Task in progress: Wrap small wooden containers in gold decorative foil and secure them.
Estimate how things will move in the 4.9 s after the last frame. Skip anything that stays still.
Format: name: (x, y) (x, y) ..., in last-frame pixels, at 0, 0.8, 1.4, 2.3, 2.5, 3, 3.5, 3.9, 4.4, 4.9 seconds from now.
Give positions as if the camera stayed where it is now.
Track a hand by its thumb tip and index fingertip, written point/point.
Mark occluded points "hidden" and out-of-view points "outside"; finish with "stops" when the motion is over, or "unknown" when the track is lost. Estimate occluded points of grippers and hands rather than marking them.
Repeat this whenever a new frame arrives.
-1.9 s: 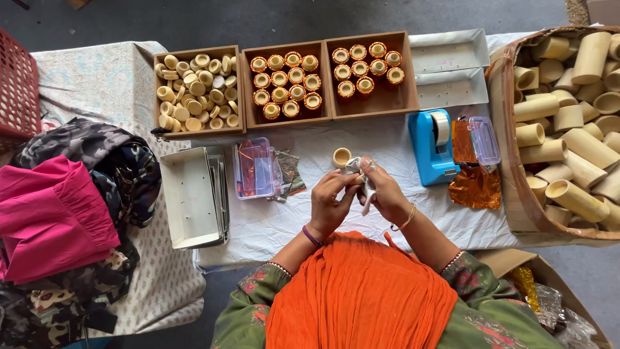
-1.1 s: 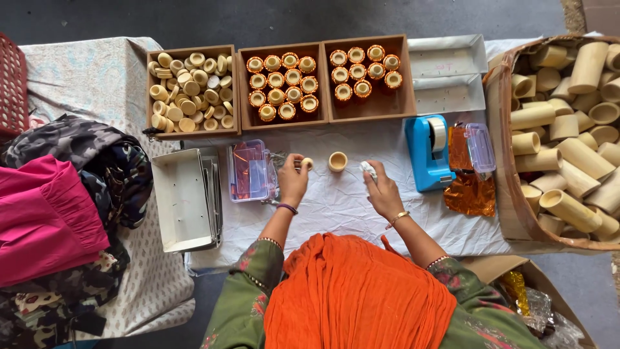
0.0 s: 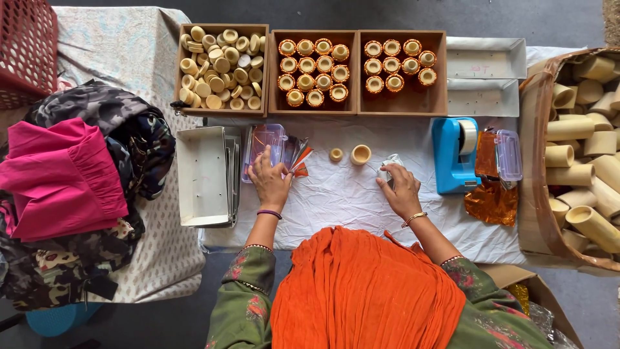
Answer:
white wiping cloth: (389, 167) (403, 172) stops
stack of gold foil sheets: (295, 157) (319, 157) (328, 176) (321, 182) (317, 185) (310, 176) (291, 158) (292, 165) stops
left hand: (291, 175)/(286, 175) (303, 169)/(305, 167) (318, 185)/(320, 182) (310, 188)/(315, 188) (297, 190)/(292, 182) (283, 174)/(256, 141) (277, 170)/(256, 143) (274, 164)/(257, 147) (268, 165)/(255, 151) (280, 174)/(262, 155)
right hand: (378, 181)/(382, 170) (350, 187)/(349, 177) (337, 184)/(340, 171) (331, 181)/(340, 170) (325, 184)/(325, 185) (318, 178)/(320, 166) (290, 160)/(295, 142) (298, 163)/(300, 147) (277, 148)/(283, 145) (323, 163)/(322, 162)

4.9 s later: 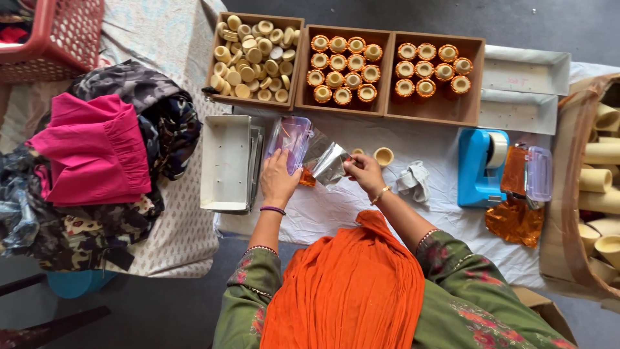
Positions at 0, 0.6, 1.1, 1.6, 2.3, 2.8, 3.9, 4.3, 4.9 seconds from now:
small cylindrical wooden container: (384, 156) (384, 156) (407, 179) (404, 183) (383, 174) (382, 173) (380, 168) (382, 164) (384, 160)
gold foil sheet with silver back: (329, 164) (345, 169) (367, 181) (389, 161) (392, 155) (389, 157) (390, 153) (390, 152) (395, 156)
left hand: (301, 169)/(286, 149) (354, 198)/(350, 176) (359, 201)/(374, 186) (371, 170)/(387, 157) (372, 185)/(386, 171) (376, 196)/(385, 166) (381, 178)/(385, 158) (378, 169)/(381, 158) (381, 164)/(381, 157)
right hand: (346, 163)/(344, 162) (383, 178)/(388, 166) (400, 187)/(417, 175) (406, 193)/(419, 174) (386, 187)/(392, 162) (383, 192)/(383, 186) (389, 175)/(386, 164) (390, 181)/(388, 159) (510, 186)/(512, 185)

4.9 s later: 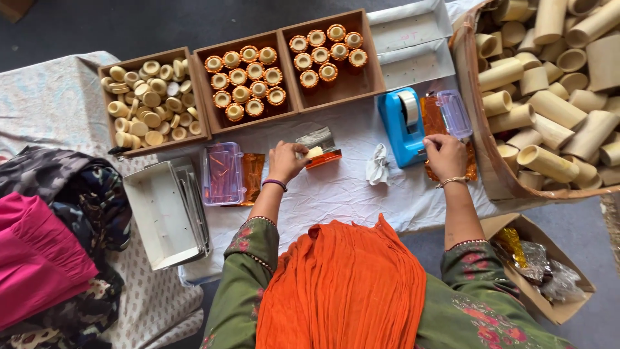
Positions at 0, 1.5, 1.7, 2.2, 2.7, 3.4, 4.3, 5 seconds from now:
right hand: (426, 138)/(428, 135) (427, 139)/(424, 139) (430, 137)/(428, 138) (422, 149)/(424, 147) (424, 152)/(427, 151) (352, 167)/(353, 164) (314, 158)/(305, 145) (314, 141)/(308, 132)

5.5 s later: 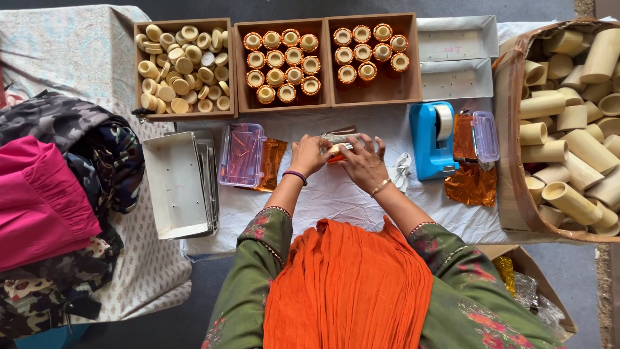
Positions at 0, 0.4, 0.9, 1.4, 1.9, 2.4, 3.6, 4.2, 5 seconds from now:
small cylindrical wooden container: (336, 149) (338, 150) (338, 152) (341, 150) (342, 153) (338, 158) (348, 156) stops
gold foil sheet with silver back: (338, 143) (340, 146) (339, 150) (341, 150) (342, 154) (338, 158) (351, 156) stops
left hand: (332, 155)/(330, 149) (332, 147)/(328, 143) (327, 140)/(325, 137) (330, 144)/(328, 140) (338, 161)/(342, 140) (338, 163)/(332, 137) (337, 162)/(336, 159) stops
right hand: (341, 163)/(341, 148) (343, 162)/(343, 145) (346, 158)/(344, 152) (349, 158)/(345, 153) (351, 158)/(346, 154) (349, 160)/(342, 157) (457, 163)/(459, 161) (459, 159)/(457, 161) (447, 183)/(453, 177)

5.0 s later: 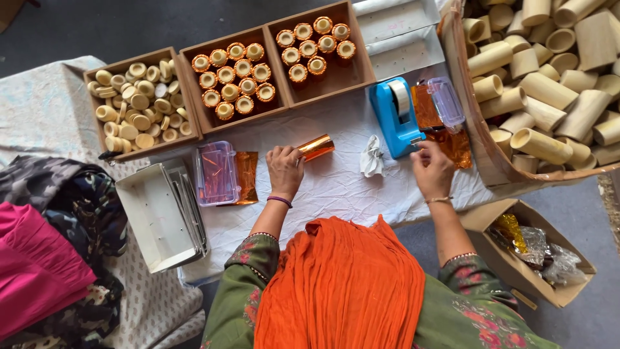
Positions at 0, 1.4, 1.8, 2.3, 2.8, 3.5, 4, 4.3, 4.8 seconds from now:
small cylindrical wooden container: (313, 148) (317, 149) (304, 160) (310, 165) stops
gold foil sheet with silver back: (316, 147) (317, 147) (302, 158) (310, 167) stops
left hand: (303, 158)/(301, 155) (308, 167)/(314, 157) (307, 169)/(314, 150) (305, 172)/(302, 169) (308, 170)/(304, 163) stops
right hand: (413, 155)/(417, 147) (318, 170)/(328, 155) (315, 174)/(315, 157) (321, 176)/(307, 161) (315, 170)/(314, 163) (322, 160)/(319, 157) (319, 167)/(310, 149) (316, 165)/(306, 147) (312, 164)/(299, 147)

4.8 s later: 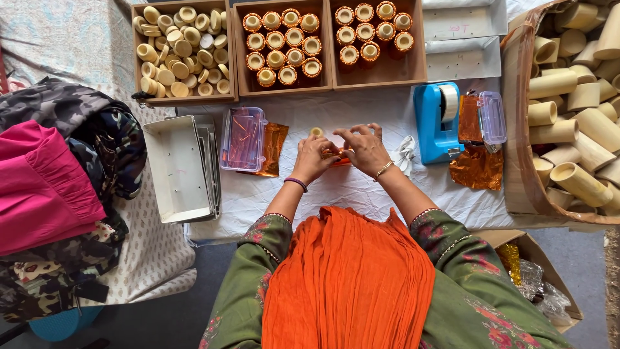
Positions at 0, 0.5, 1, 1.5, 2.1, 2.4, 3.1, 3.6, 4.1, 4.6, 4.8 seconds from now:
left hand: (338, 159)/(336, 153) (338, 159)/(336, 154) (339, 160)/(335, 155) (339, 162)/(338, 138) (326, 170)/(326, 153) (335, 167)/(331, 150) (331, 163)/(325, 149) (330, 161)/(327, 142) (324, 147)/(327, 143) (347, 183)/(342, 164) (345, 182)/(339, 164)
right hand: (342, 152)/(333, 132) (343, 150)/(339, 129) (342, 146)/(341, 136) (351, 152)/(347, 148) (335, 164)/(356, 136) (335, 165)/(357, 146) (333, 175)/(350, 148) (336, 177)/(351, 153) (335, 181)/(354, 157) (339, 177)/(360, 156) (338, 178)/(359, 160)

